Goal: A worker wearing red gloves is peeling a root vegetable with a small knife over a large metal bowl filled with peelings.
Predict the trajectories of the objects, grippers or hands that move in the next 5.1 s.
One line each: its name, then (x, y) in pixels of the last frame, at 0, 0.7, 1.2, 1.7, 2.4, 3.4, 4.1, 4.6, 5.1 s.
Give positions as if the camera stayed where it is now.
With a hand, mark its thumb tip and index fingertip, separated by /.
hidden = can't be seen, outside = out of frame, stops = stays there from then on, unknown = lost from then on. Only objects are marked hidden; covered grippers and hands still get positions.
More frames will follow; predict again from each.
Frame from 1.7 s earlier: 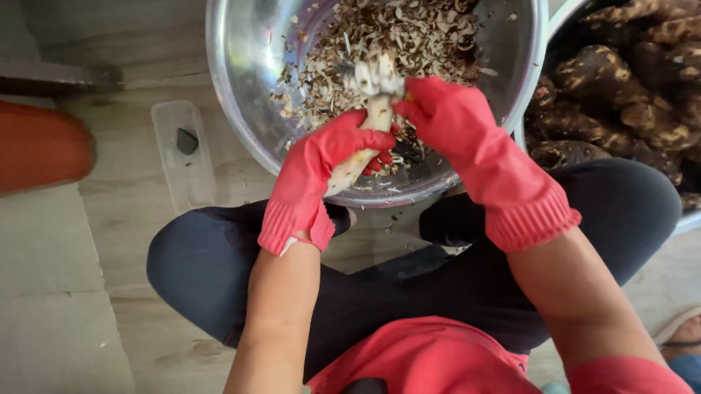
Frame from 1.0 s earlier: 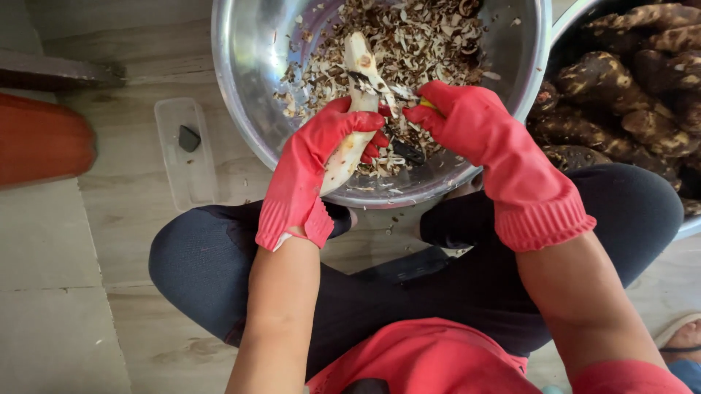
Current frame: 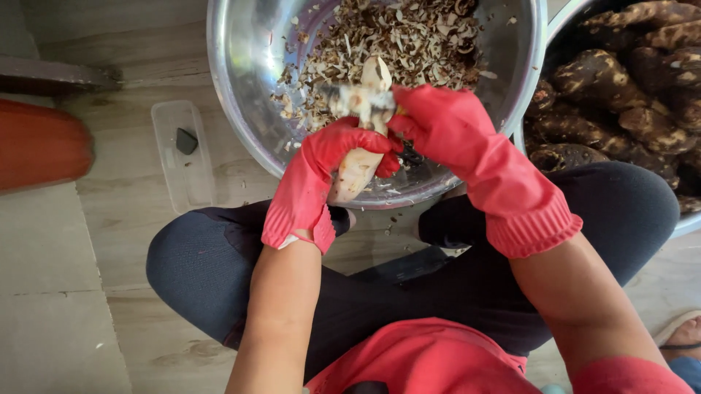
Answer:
long white peeled root: (367, 129) (378, 112) (373, 118) (379, 105) (368, 121) (357, 108) (356, 93) (347, 85) (344, 88)
yellow-handled peeler knife: (386, 103) (408, 79) (433, 59) (417, 66) (403, 81) (427, 59) (396, 75) (380, 102) (391, 81)
left hand: (389, 146)/(401, 146) (386, 160)/(384, 160) (374, 153)/(367, 123) (383, 140)/(380, 129) (395, 126)/(384, 96) (336, 71)/(362, 81) (339, 65)/(374, 78) (330, 60)/(365, 63) (331, 63)/(352, 57)
right hand: (396, 117)/(399, 116) (414, 94)/(414, 75) (436, 69)/(439, 66) (415, 82)/(424, 68) (404, 92)/(411, 83) (427, 69)/(433, 62) (407, 82)/(410, 81) (408, 101)/(398, 108) (395, 105)/(397, 105)

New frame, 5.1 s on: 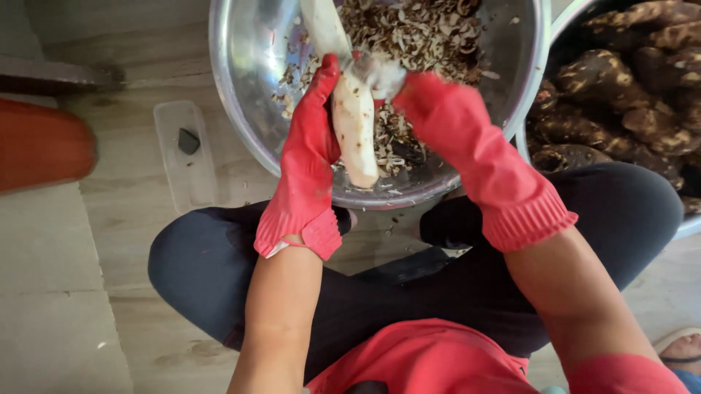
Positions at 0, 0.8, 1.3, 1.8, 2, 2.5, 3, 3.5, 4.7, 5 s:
long white peeled root: (348, 88) (344, 87) (337, 77) (347, 92) (348, 91) (347, 86) (349, 87) (333, 77) (331, 81) (333, 74)
yellow-handled peeler knife: (396, 81) (399, 111) (402, 110) (408, 110) (409, 97) (403, 109) (402, 93) (402, 98) (396, 113) (395, 106)
left hand: (336, 63)/(357, 57) (323, 56)/(353, 42) (313, 59)/(336, 44) (327, 63)/(360, 69) (324, 67)/(348, 75) (332, 70)/(349, 55) (337, 63)/(359, 71) (316, 63)/(340, 66) (309, 51)/(336, 45) (317, 55)/(334, 44)
right hand: (400, 105)/(402, 105) (396, 128)/(403, 108) (405, 118)/(405, 112) (407, 120)/(421, 123) (408, 112)/(430, 125) (401, 120)/(414, 102) (396, 102)/(424, 116) (403, 106)/(416, 129) (392, 126)/(413, 124) (394, 118)/(420, 121)

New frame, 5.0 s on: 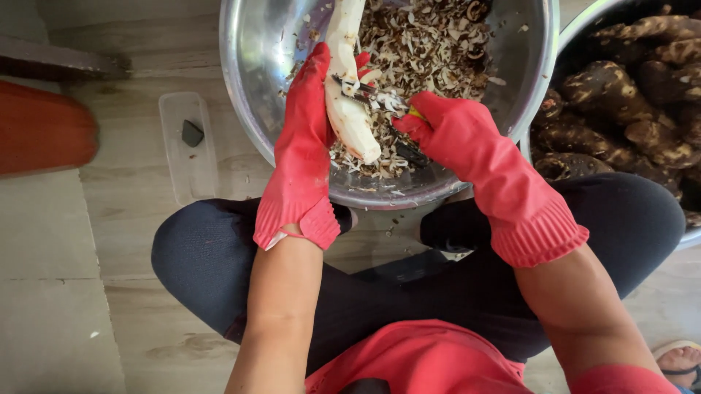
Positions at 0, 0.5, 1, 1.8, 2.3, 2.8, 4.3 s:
long white peeled root: (342, 72) (324, 69) (332, 72) (335, 71) (345, 76) (360, 84) (353, 81)
yellow-handled peeler knife: (403, 106) (398, 134) (407, 107) (394, 127) (427, 75) (417, 93) (395, 105)
left hand: (328, 51)/(343, 42) (301, 45)/(327, 33) (306, 45)/(339, 40) (311, 47)/(337, 29) (324, 51)/(352, 34) (345, 54)/(376, 67) (331, 47)/(373, 33)
right hand: (402, 118)/(427, 121) (408, 144)/(417, 152) (405, 126)/(432, 137) (399, 140)/(398, 131) (421, 93)/(425, 108) (415, 104)/(445, 112) (403, 121)/(409, 122)

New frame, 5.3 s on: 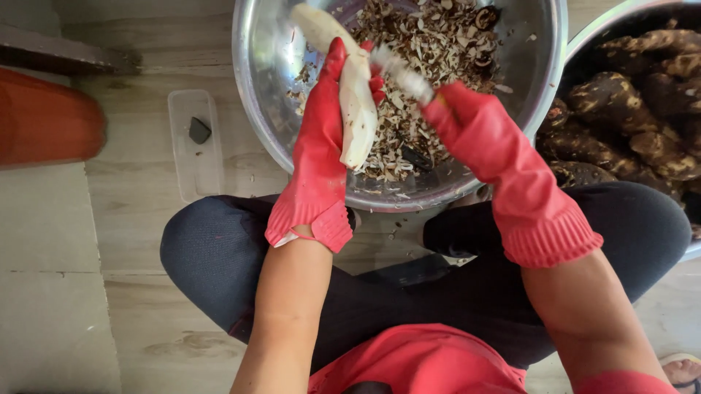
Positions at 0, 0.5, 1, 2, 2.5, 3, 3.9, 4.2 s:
long white peeled root: (354, 77) (330, 66) (321, 71) (315, 84) (322, 79) (329, 81) (353, 88) (382, 90)
yellow-handled peeler knife: (425, 93) (408, 133) (403, 138) (379, 129) (394, 103) (378, 136) (400, 104) (441, 69)
left hand: (338, 43)/(372, 43) (318, 35)/(318, 21) (304, 41)/(328, 32) (297, 59)/(312, 63) (294, 47)/(324, 34) (299, 48)/(320, 41) (351, 55)/(375, 41) (377, 72)/(400, 73)
right hand: (425, 103)/(426, 117) (409, 142)/(431, 148) (408, 148)/(424, 153) (389, 139)/(389, 129) (392, 116)/(403, 140) (384, 147)/(378, 135) (406, 108)/(412, 115) (438, 87)/(441, 102)

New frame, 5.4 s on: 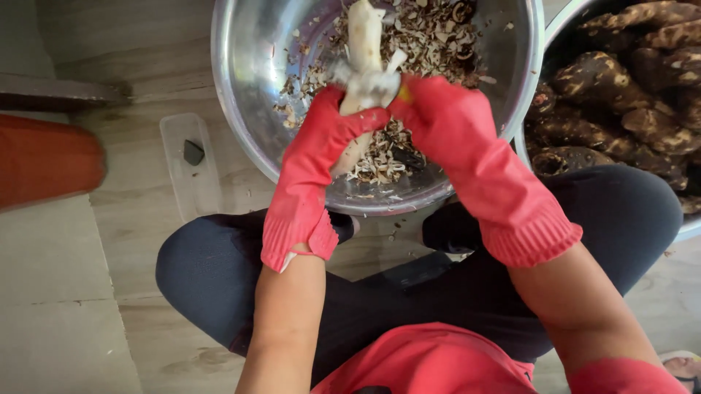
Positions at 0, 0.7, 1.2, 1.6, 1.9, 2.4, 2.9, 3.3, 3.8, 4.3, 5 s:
long white peeled root: (365, 90) (383, 100) (357, 96) (367, 88) (336, 99) (342, 108) (351, 106) (351, 101) (330, 102) (351, 110) (360, 107)
yellow-handled peeler knife: (394, 90) (416, 61) (381, 97) (392, 88) (376, 116) (380, 122) (386, 93) (385, 94) (365, 119) (425, 55) (416, 55)
left hand: (390, 117)/(381, 87) (399, 127)/(390, 97) (368, 64)/(392, 89) (337, 66)/(383, 81) (328, 67)/(374, 73) (324, 68)/(362, 80) (338, 67)/(369, 79) (328, 64)/(361, 73) (315, 73)/(339, 72) (333, 70)/(374, 76) (349, 69)/(378, 75)
right hand: (406, 96)/(408, 86) (421, 77)/(421, 77) (411, 90)/(407, 78) (387, 99)/(407, 112) (430, 63)/(429, 72) (409, 116)/(402, 118) (416, 113)/(399, 109) (404, 99)/(408, 93) (379, 110)/(377, 115) (427, 74)/(427, 89) (418, 82)/(416, 87)

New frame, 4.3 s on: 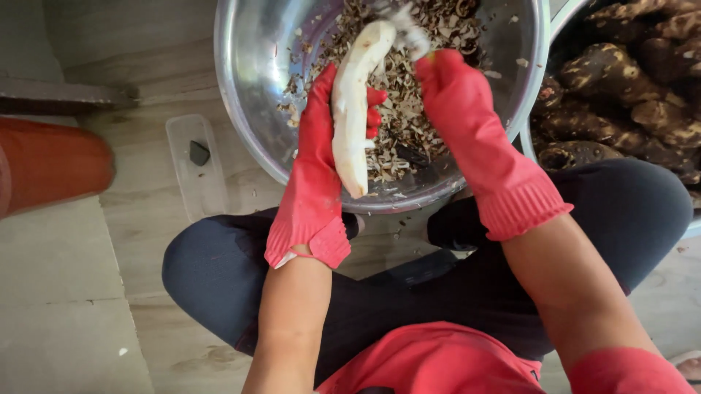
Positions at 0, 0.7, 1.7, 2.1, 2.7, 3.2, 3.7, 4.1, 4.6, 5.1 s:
long white peeled root: (349, 105) (357, 102) (337, 118) (329, 129) (399, 141) (461, 91) (415, 108) (381, 74) (366, 85) (368, 98)
yellow-handled peeler knife: (422, 48) (412, 48) (397, 103) (410, 110) (433, 150) (493, 117) (453, 137) (440, 126) (433, 105) (421, 107)
left hand: (331, 65)/(372, 71) (345, 63)/(375, 70) (308, 51)/(291, 16) (242, 39)/(272, 25) (331, 19)/(379, 50) (406, 119)/(388, 103) (425, 122)/(425, 109) (404, 107)/(401, 88) (401, 113)/(373, 60) (398, 128)/(368, 73)
right hand: (425, 67)/(425, 82) (415, 75)/(413, 81) (400, 100)/(381, 132) (396, 151)/(369, 131) (411, 187)/(391, 185) (442, 143)/(444, 131) (418, 155)/(404, 163) (407, 146)/(410, 143) (435, 123)/(439, 96) (423, 125)/(428, 97)

